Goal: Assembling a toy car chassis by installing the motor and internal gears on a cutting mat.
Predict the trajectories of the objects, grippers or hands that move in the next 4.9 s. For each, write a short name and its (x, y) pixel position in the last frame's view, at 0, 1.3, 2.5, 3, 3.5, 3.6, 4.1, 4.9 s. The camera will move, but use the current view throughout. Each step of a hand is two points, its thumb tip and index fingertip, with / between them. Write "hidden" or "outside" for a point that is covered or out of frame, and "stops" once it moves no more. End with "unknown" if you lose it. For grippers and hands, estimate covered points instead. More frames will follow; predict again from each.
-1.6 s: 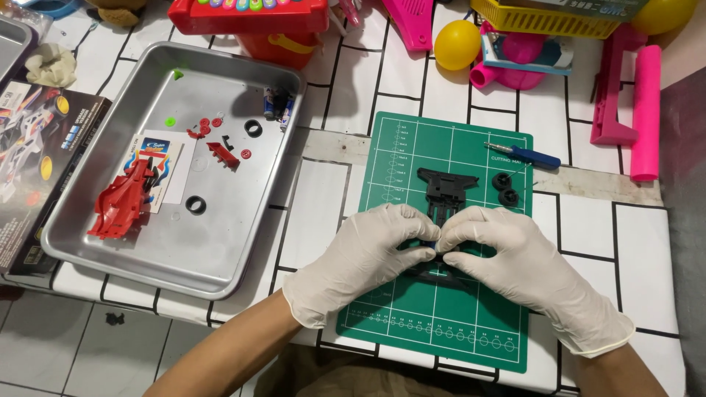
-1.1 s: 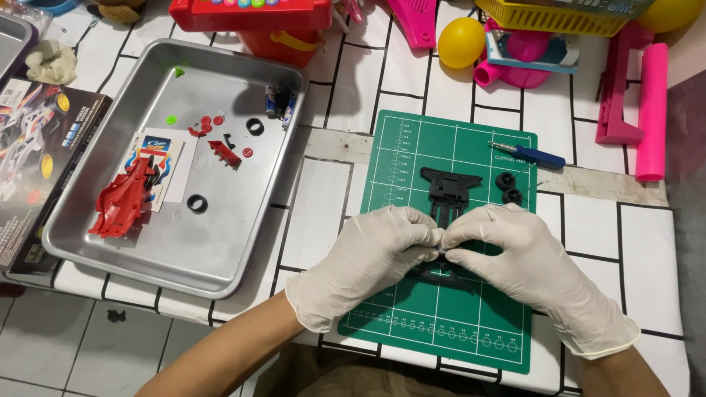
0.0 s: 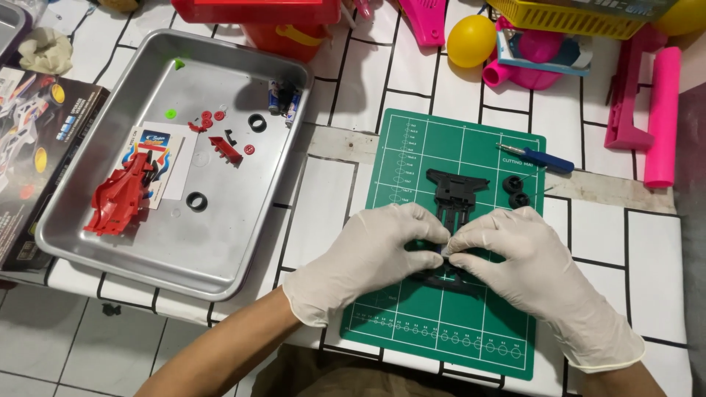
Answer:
black toy car chassis: (451, 227) (453, 227) (460, 208) (460, 212) (452, 206) (447, 210) (450, 221) (448, 225)
small silver and blue motor: (445, 250) (449, 244) (453, 231) (453, 239) (447, 228) (445, 231) (442, 239) (447, 248)
left hand: (442, 265)/(448, 245) (451, 255)/(439, 198) (457, 244)/(457, 219) (458, 249)/(450, 232) (450, 237)/(443, 195) (450, 238)/(431, 185) (448, 246)/(436, 197) (450, 249)/(432, 197)
right hand: (452, 262)/(448, 252) (457, 253)/(454, 247) (461, 236)/(494, 213) (456, 244)/(487, 222) (456, 237)/(485, 217) (457, 234)/(487, 216) (449, 242)/(465, 227) (468, 231)/(473, 224)

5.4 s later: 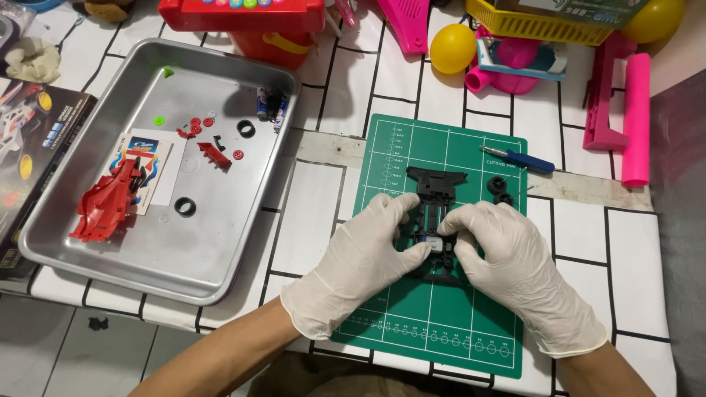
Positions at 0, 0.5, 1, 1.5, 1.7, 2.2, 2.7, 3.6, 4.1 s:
red toy car body shell: (107, 203) (107, 203) (107, 203) (107, 203) (105, 206) (97, 181) (390, 210) (435, 179) (458, 203)
left hand: (426, 246)/(417, 197) (426, 241)/(417, 194) (259, 185)/(266, 155) (128, 175)/(125, 139) (126, 197)/(95, 168) (100, 193)/(93, 187) (358, 225)/(373, 211) (418, 189)/(430, 163) (447, 241)/(454, 213)
right hand: (463, 230)/(444, 232) (470, 222)/(446, 219) (470, 226)/(448, 221) (465, 225)/(447, 224) (465, 226)/(446, 225) (465, 225)/(450, 224) (463, 225)/(464, 203) (447, 229)/(458, 186) (435, 249)/(459, 171)

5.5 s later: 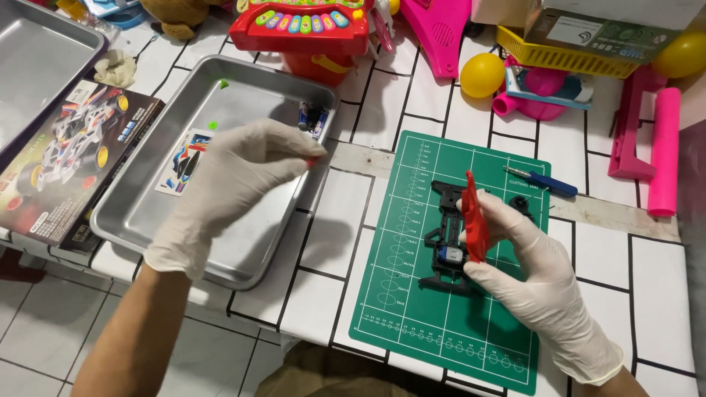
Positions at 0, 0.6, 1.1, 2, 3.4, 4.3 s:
red toy car body shell: (474, 221) (448, 243) (448, 232) (444, 236) (457, 230) (458, 232)
small red plastic piece: (311, 162) (423, 212) (421, 209) hidden hidden hidden
left hand: (307, 170)/(310, 149) (417, 226)/(433, 182) (416, 224)/(432, 180) (418, 228)/(437, 181) (446, 221)/(464, 214) (437, 204)/(437, 161)
right hand: (466, 266)/(480, 195) (449, 269)/(460, 227) (454, 259)/(461, 226) (444, 269)/(455, 228) (462, 284)/(477, 195) (461, 277)/(467, 212)

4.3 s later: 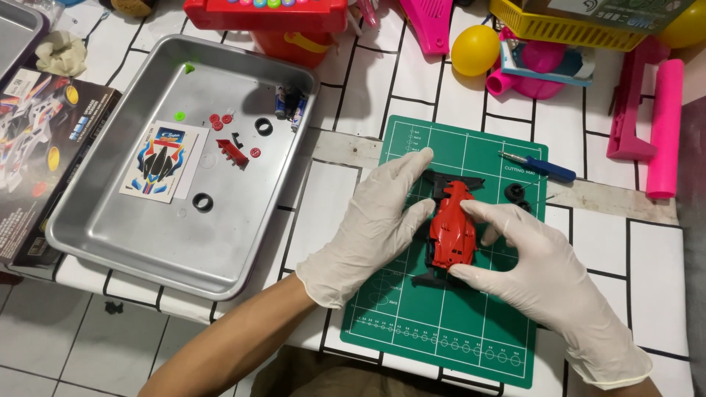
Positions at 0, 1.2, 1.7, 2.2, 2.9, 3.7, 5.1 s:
black toy car chassis: (446, 229) (439, 228) (435, 221) (434, 222) (435, 227) stops
red toy car body shell: (452, 227) (441, 234) (436, 229) (436, 226) (434, 227) (430, 226) (427, 227)
left hand: (430, 201)/(428, 153) (425, 177)/(432, 170) (417, 172)/(428, 163) (417, 173)/(428, 163) (416, 177)/(434, 169) (421, 194)/(418, 158) (412, 246)/(400, 154)
right hand: (456, 274)/(461, 205) (449, 280)/(453, 220) (444, 277)/(452, 217) (443, 272)/(453, 216) (440, 270)/(449, 219) (443, 271)/(442, 214) (437, 265)/(435, 209)

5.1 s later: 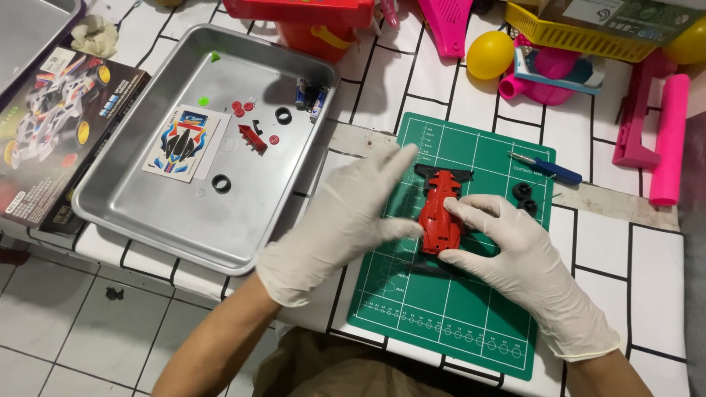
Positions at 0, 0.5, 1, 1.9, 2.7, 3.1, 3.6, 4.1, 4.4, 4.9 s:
left hand: (421, 236)/(415, 147) (263, 135)/(269, 138) (351, 142)/(357, 125) (463, 268)/(483, 210) (437, 246)/(454, 191) (436, 241)/(453, 192) (440, 243)/(453, 192) stops
right hand: (444, 257)/(445, 203) (445, 257)/(448, 202) (461, 238)/(467, 202) (474, 237)/(462, 238) (451, 239)/(426, 242) (452, 246)/(429, 246) (437, 250)/(443, 243) (441, 252)/(436, 250) (441, 256)/(443, 245) (446, 253)/(455, 262)

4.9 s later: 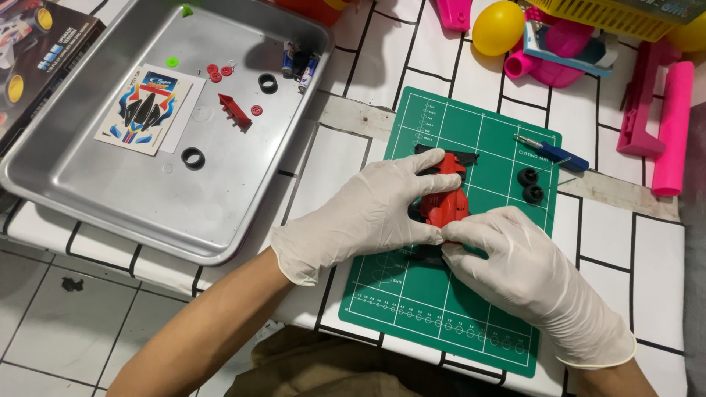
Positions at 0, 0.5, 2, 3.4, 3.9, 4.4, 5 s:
left hand: (441, 239)/(457, 181) (441, 241)/(457, 181) (443, 239)/(458, 183) (433, 227)/(451, 164) (429, 180)/(436, 140) (362, 155)/(383, 117) (178, 176)/(177, 133)
right hand: (448, 247)/(458, 256) (446, 247)/(460, 258) (450, 258)/(457, 256) (481, 226)/(480, 213) (479, 219)/(475, 207) (483, 227)/(481, 211) (482, 233)/(477, 219)

